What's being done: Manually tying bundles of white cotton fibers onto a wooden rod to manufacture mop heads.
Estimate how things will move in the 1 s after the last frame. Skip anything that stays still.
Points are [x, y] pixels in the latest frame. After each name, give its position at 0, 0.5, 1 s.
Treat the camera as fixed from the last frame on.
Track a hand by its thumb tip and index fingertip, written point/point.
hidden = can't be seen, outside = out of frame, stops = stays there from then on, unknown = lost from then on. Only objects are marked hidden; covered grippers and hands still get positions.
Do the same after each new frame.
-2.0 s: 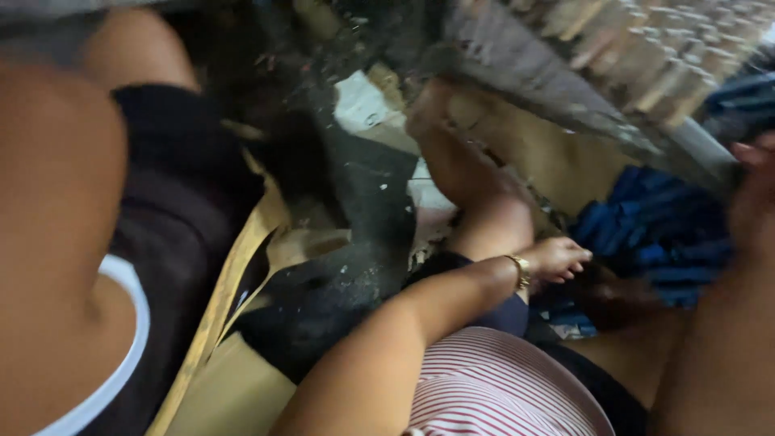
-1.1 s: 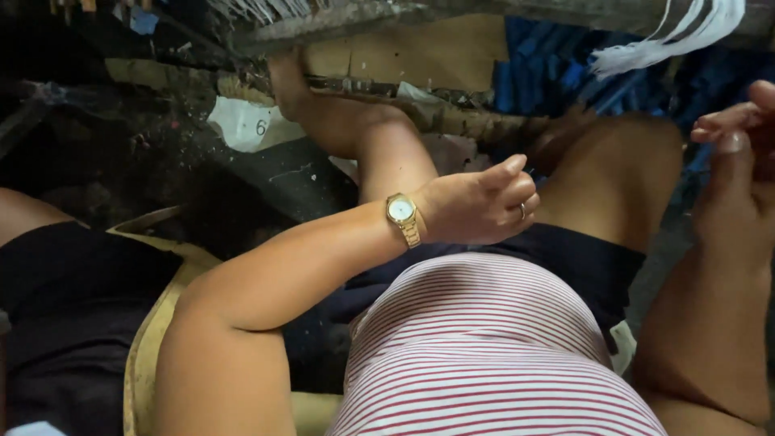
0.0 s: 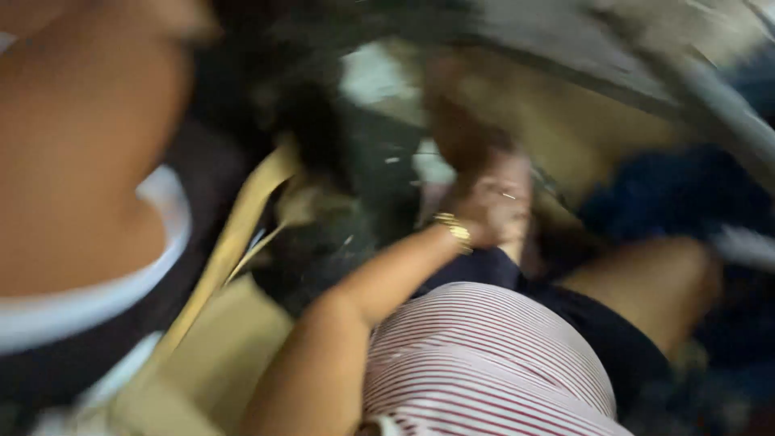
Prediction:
left hand: [510, 206]/[522, 199] [479, 204]/[480, 178] unknown

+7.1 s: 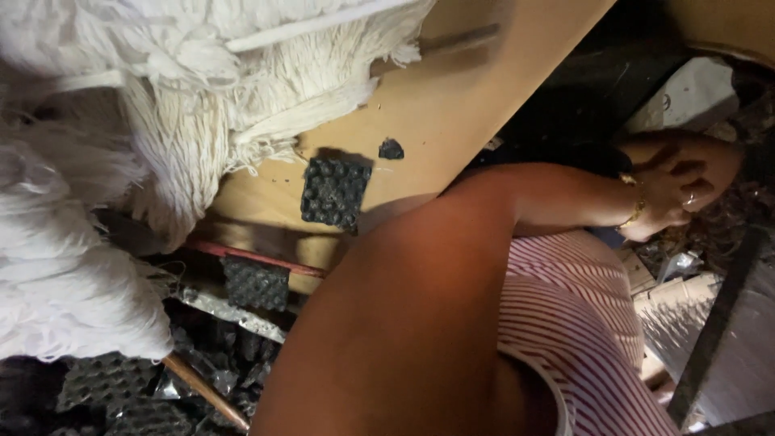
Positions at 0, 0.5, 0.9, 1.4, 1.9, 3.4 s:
left hand: [663, 228]/[683, 227] [642, 244]/[672, 230] [637, 257]/[679, 243] [670, 299]/[709, 288] [696, 311]/[760, 302] [596, 377]/[588, 364]

